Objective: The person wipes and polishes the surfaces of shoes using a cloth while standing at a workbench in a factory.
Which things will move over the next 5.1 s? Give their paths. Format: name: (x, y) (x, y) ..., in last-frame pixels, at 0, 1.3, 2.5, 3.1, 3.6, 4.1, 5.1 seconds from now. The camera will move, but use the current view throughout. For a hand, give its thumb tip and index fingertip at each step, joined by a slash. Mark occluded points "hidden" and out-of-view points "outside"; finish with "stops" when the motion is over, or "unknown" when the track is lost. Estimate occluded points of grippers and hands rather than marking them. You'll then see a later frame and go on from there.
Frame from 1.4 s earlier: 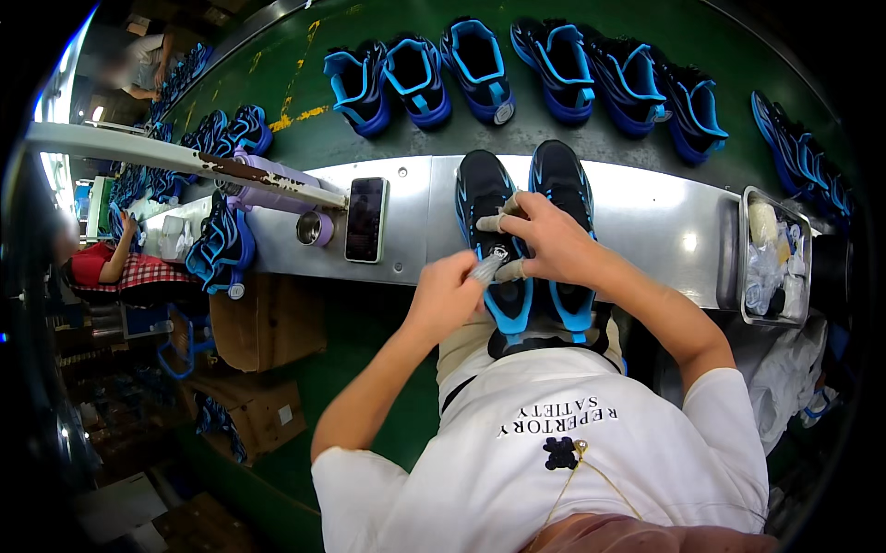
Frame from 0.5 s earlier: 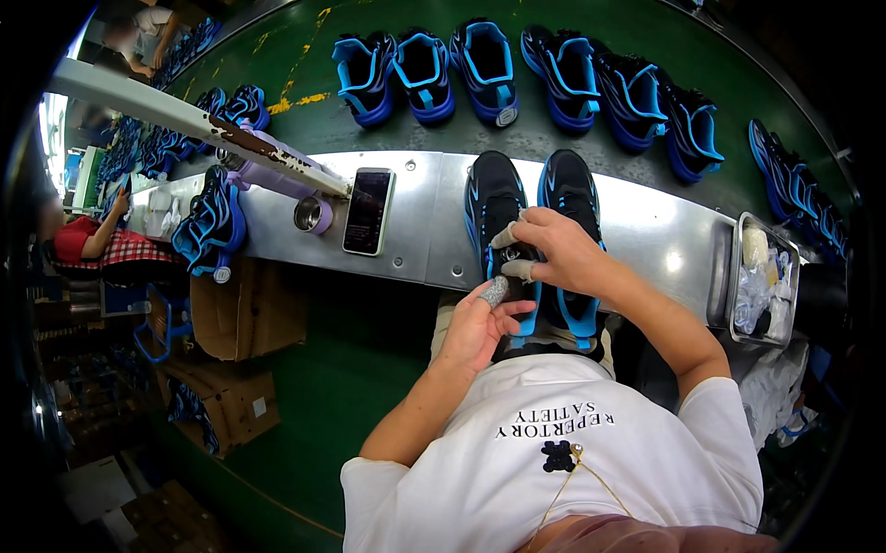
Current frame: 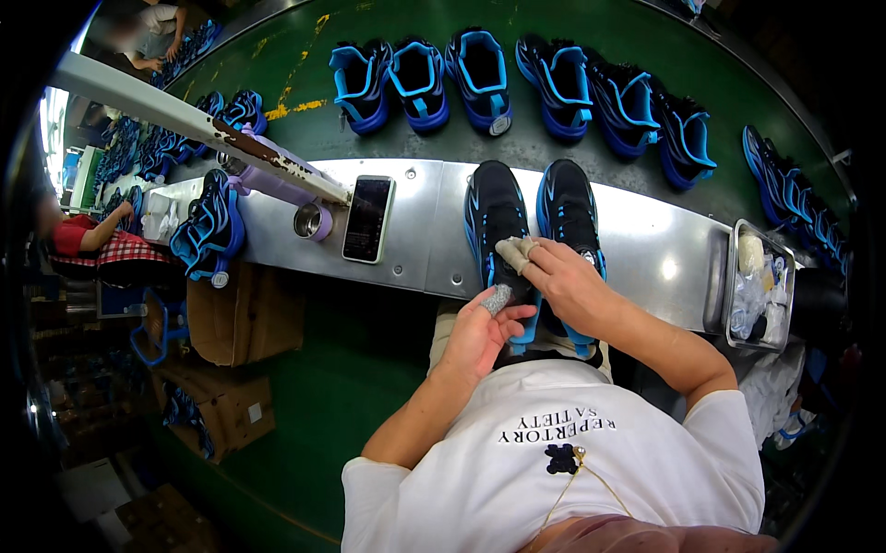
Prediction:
black and blue sneaker: (500, 238) (481, 71) stops
black and blue sneaker: (361, 86) (377, 60) (540, 212) (543, 229) (541, 230) (542, 230) (547, 234)
black and blue sneaker: (418, 84) (433, 48) (631, 246) (627, 262) (620, 262) (620, 270) (638, 278)
black and blue sneaker with tag: (479, 80) (647, 79) (639, 96) stops
black and blue sneaker: (556, 87) (695, 100) (686, 118) stops
black and blue sneaker with tag: (622, 106) (725, 128) (720, 147) stops
black and blue sneaker: (682, 138) (750, 153) (746, 174) stops
left hand: (498, 292)/(515, 290) (476, 59)/(463, 59) (553, 279)/(544, 268) (529, 231)/(552, 190) (522, 247)/(552, 226) (528, 271)/(555, 227) (549, 260)/(563, 240)
right hand: (539, 278)/(505, 243) (670, 136)/(674, 117) (596, 291)/(599, 233) (603, 268)/(599, 228) (601, 286)/(586, 261) (600, 316)/(592, 300) (605, 307)/(602, 282)

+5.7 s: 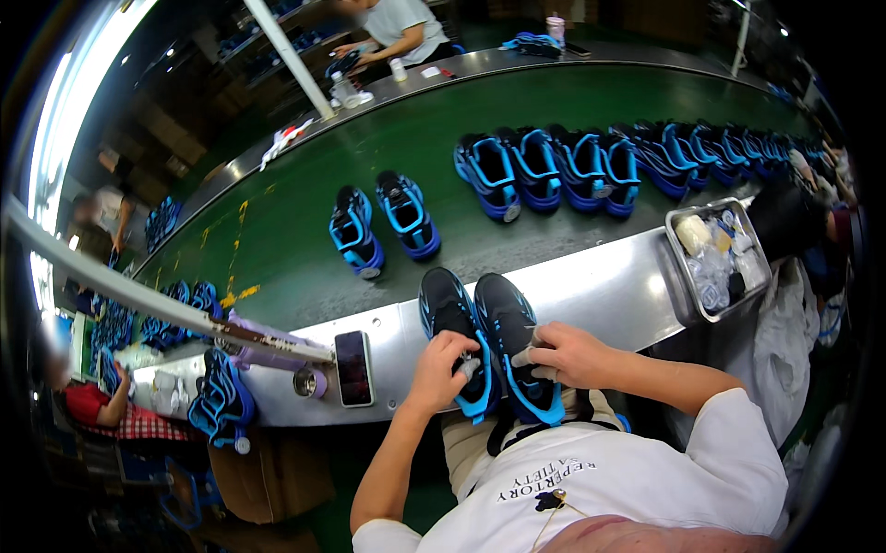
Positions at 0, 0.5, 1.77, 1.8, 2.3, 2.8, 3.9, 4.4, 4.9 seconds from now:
black and blue sneaker: (455, 339) (472, 333) (484, 331) stops
black and blue sneaker: (518, 346) (533, 339) (537, 323) (537, 323) (539, 325) (541, 324) (541, 324) (548, 331) (548, 327)
left hand: (461, 366)/(473, 347) (481, 382)/(487, 361) (555, 369)/(566, 360) (553, 368)/(564, 358) (559, 374)/(568, 363) (558, 381)/(568, 366) (560, 378)/(569, 367) (554, 387)/(560, 380) (556, 354)/(542, 346)
right hand: (537, 376)/(526, 363) (538, 364)/(533, 343) (553, 353)/(518, 330) (554, 352)/(519, 329) (557, 359)/(521, 351) (558, 360)/(520, 341) (560, 354)/(519, 336) (582, 315)/(570, 280) (559, 363)/(548, 308)

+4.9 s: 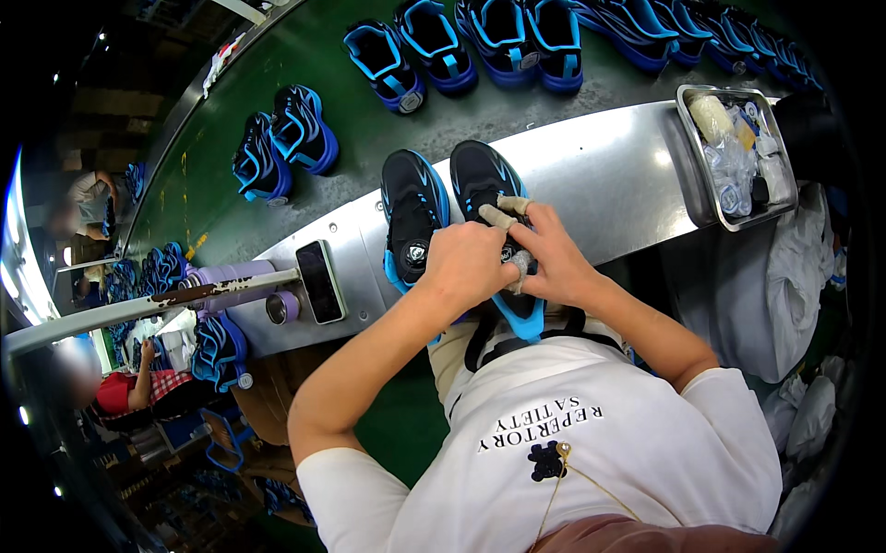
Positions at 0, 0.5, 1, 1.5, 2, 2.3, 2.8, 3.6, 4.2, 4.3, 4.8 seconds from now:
black and blue sneaker: (415, 235) (415, 235) (415, 235) (415, 235) (431, 231) (431, 231) (426, 232) (431, 232) (428, 234) (429, 234) (451, 240)
left hand: (506, 267)/(489, 255) (505, 273)/(489, 253) (507, 309)/(514, 293) (521, 290)/(537, 270) (421, 288)/(436, 277) (447, 271)/(462, 263) (455, 283)/(468, 268) (467, 277)/(478, 266) (465, 275)/(475, 266) (463, 275)/(476, 268) (454, 262)/(439, 227)
right hand: (509, 278)/(489, 212) (515, 273)/(494, 212) (524, 268)/(496, 240) (536, 267)/(511, 235) (474, 239)/(426, 210) (452, 261)/(405, 259) (433, 272)/(401, 258) (453, 263)/(418, 256) (448, 267)/(396, 274) (447, 269)/(404, 267) (402, 193)/(393, 166)

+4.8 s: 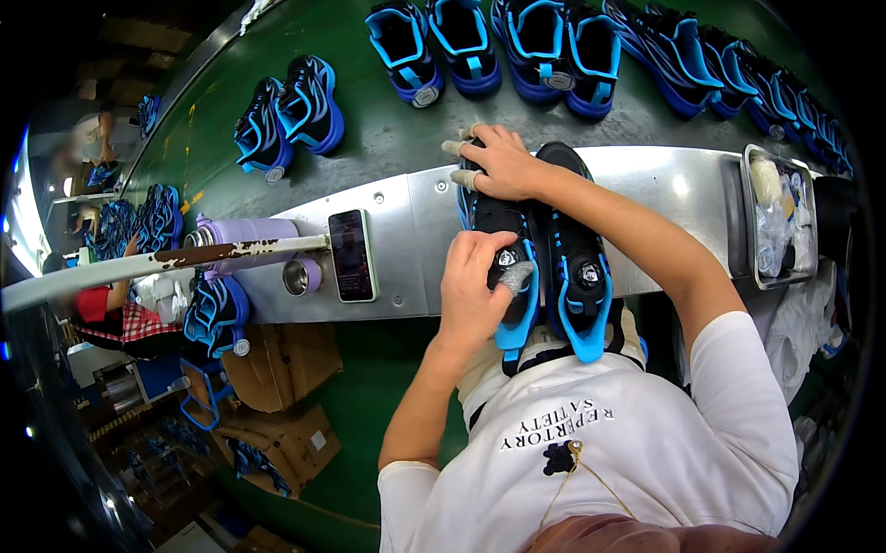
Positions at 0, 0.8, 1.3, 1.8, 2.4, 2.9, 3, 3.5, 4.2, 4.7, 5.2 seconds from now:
black and blue sneaker: (501, 242) (507, 244) (511, 246) (510, 243) (504, 239) (505, 238) (504, 240) (502, 234) (484, 153) (487, 52) (487, 52)
black and blue sneaker: (573, 249) (573, 249) (573, 249) (573, 249) (573, 249) (573, 249) (573, 249) (574, 251) (560, 200) (550, 63) (550, 63)
black and blue sneaker with tag: (404, 54) (404, 54) (404, 54) (404, 54) (404, 54) (404, 54) (404, 54) (404, 54) (404, 54) (360, 40) (446, 183)
black and blue sneaker: (464, 46) (464, 46) (464, 46) (464, 46) (464, 46) (464, 46) (464, 46) (464, 46) (464, 46) (420, 39) (520, 171)
black and blue sneaker with tag: (533, 48) (533, 48) (533, 48) (533, 48) (533, 48) (533, 48) (533, 48) (533, 48) (576, 25) (605, 37) (605, 37)
black and blue sneaker: (591, 62) (591, 62) (591, 62) (591, 62) (591, 62) (591, 62) (591, 62) (591, 62) (645, 44) (670, 62) (670, 62)
left hand: (509, 269)/(502, 231) (521, 274)/(493, 246) (516, 278)/(507, 254) (490, 305)/(508, 307) (506, 289)/(522, 284) (502, 287)/(518, 275) (499, 284)/(518, 276) (569, 336)/(561, 283) (498, 201)/(508, 157) (402, 102)/(387, 71) (497, 250)/(487, 220)
right hand: (456, 181)/(449, 149) (468, 181)/(452, 155) (472, 180)/(454, 157) (475, 174)/(457, 156) (538, 270)/(487, 250) (524, 272)/(501, 245) (526, 276)/(500, 251) (481, 155)/(474, 112) (614, 73)/(624, 57) (655, 118)/(654, 101) (621, 219)/(607, 169)

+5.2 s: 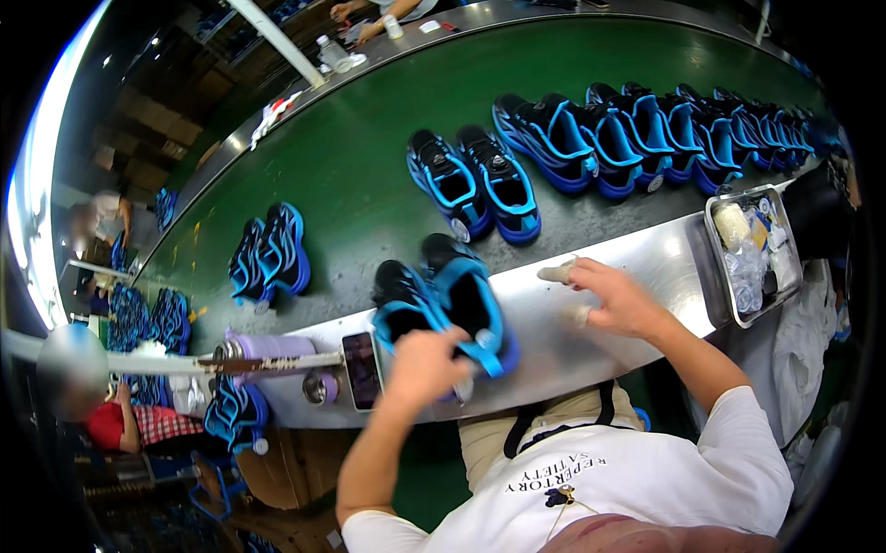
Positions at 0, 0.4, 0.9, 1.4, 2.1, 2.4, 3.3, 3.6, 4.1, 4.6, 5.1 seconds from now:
black and blue sneaker with tag: (413, 321) (463, 378) (469, 373) (478, 365) (487, 364) (499, 366) (503, 363) (494, 353) stops
black and blue sneaker: (468, 304) (524, 360) (533, 354) (540, 346) (550, 345) (558, 341) (558, 341) (555, 333) (562, 335) (560, 326) (557, 325)
left hand: (470, 364)/(460, 340) (506, 419)/(498, 395) (476, 374)/(481, 348) (481, 385)/(491, 351) (496, 368)/(487, 348) (520, 371)/(517, 347) (521, 379)/(532, 353) (505, 357)/(497, 343) (497, 381)/(509, 352) (568, 376)/(576, 357) (576, 363)/(588, 346)
right hand: (570, 319)/(552, 279) (539, 339)/(517, 315) (544, 327)/(528, 302) (560, 355)/(530, 339) (555, 350)/(535, 340) (554, 309)/(538, 289) (560, 256)/(538, 243) (574, 339)/(551, 334) (575, 351)/(553, 327) (577, 340)/(528, 334) (566, 347)/(524, 344)

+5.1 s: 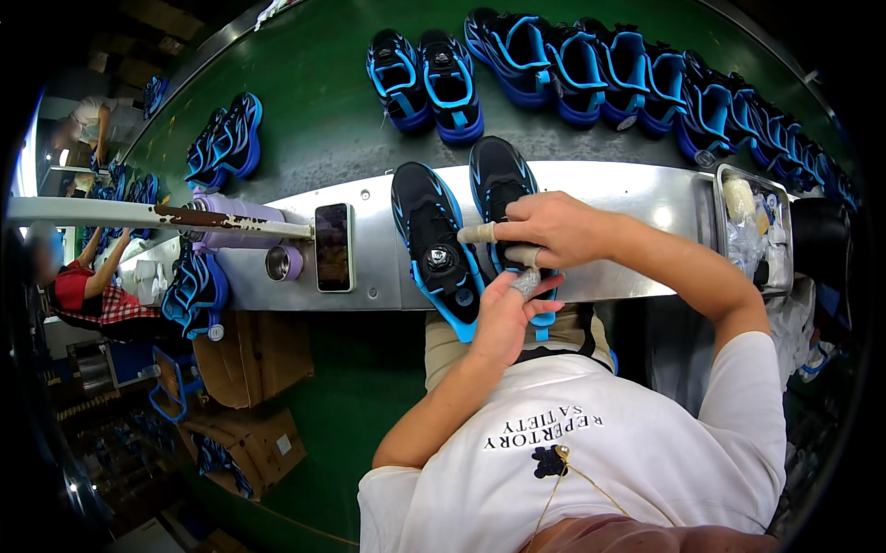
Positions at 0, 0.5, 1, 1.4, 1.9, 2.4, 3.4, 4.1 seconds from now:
left hand: (526, 277)/(544, 263) (524, 286)/(543, 267) (527, 288)/(544, 270) (525, 288)/(540, 270) (525, 290)/(540, 271) (525, 293)/(540, 270) (523, 297)/(540, 275) (450, 280)/(447, 245)
right hand: (518, 255)/(469, 236) (524, 258)/(472, 236) (522, 264)/(471, 245) (519, 266)/(466, 246) (526, 263)/(472, 246) (524, 266)/(466, 239) (517, 266)/(468, 234) (424, 193)/(406, 159)

